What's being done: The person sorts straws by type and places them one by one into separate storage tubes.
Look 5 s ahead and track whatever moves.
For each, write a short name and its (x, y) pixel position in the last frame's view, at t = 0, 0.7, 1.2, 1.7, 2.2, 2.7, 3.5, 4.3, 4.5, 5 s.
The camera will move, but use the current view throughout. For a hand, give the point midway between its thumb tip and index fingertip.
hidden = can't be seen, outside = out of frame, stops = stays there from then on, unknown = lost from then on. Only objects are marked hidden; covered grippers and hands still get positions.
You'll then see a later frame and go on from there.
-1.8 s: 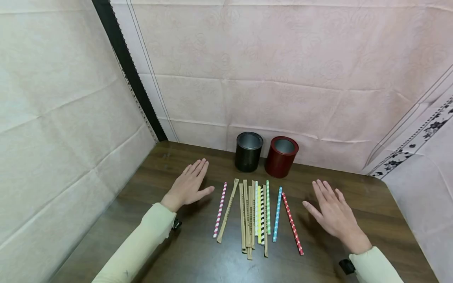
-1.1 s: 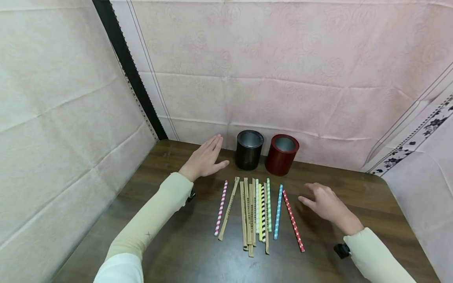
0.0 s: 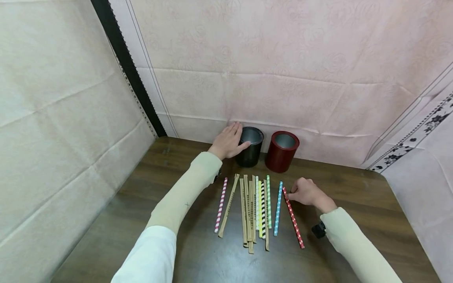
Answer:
red patterned straw: (293, 218) (294, 218) (296, 218) (297, 215) (297, 196) (295, 164) (273, 112) (258, 117) (255, 121) (249, 142)
right hand: (287, 199) (286, 199) (286, 198) (288, 193) (290, 174) (292, 142) (280, 95) (264, 105) (260, 109) (264, 116)

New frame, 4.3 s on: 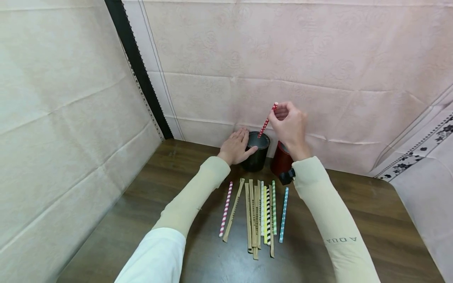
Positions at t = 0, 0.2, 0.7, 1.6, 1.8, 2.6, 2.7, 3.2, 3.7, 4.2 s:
red patterned straw: (267, 121) (264, 125) (258, 146) stops
right hand: (271, 110) (267, 114) (271, 120) (306, 145) (308, 153) (296, 186) (294, 188) (289, 197) (287, 195) (285, 195)

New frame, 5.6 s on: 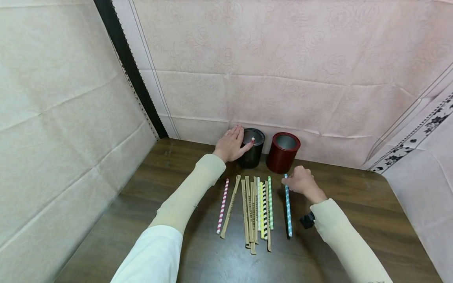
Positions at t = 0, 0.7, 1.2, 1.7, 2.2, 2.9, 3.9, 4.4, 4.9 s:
blue patterned straw: (288, 205) (293, 186) (295, 166) (297, 142) (291, 120) (272, 110) (246, 133) stops
right hand: (284, 184) (292, 164) (296, 142) (303, 122) (299, 105) (279, 99) (260, 112) (272, 119) (282, 135)

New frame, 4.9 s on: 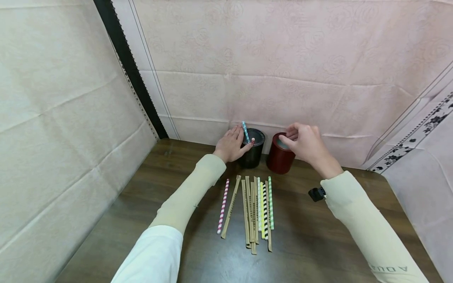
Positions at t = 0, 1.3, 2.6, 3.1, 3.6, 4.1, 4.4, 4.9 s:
green striped straw: (271, 203) (271, 203) (272, 202) (274, 202) (275, 202) (279, 196) (281, 188) (282, 168)
right hand: (282, 135) (279, 180) (271, 184) (269, 183) (270, 182) (275, 176) (276, 165) (280, 145)

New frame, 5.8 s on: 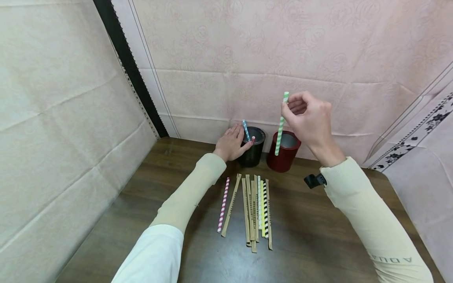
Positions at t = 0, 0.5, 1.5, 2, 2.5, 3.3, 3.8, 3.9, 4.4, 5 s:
green striped straw: (282, 123) (273, 111) (261, 123) (260, 138) stops
right hand: (285, 103) (277, 94) (266, 110) (266, 112) (271, 122) (260, 155) (242, 176) (240, 179) (231, 188) (225, 188)

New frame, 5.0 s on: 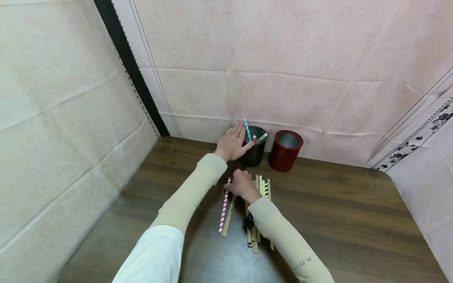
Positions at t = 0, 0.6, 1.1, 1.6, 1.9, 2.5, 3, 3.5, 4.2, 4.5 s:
pink striped straw: (225, 204) (229, 203) (233, 203) (242, 204) (251, 203) (268, 193) (279, 167) (279, 135) (271, 106) (267, 109)
right hand: (226, 188) (228, 184) (231, 184) (239, 186) (248, 185) (265, 171) (279, 146) (283, 115) (276, 92) (273, 96)

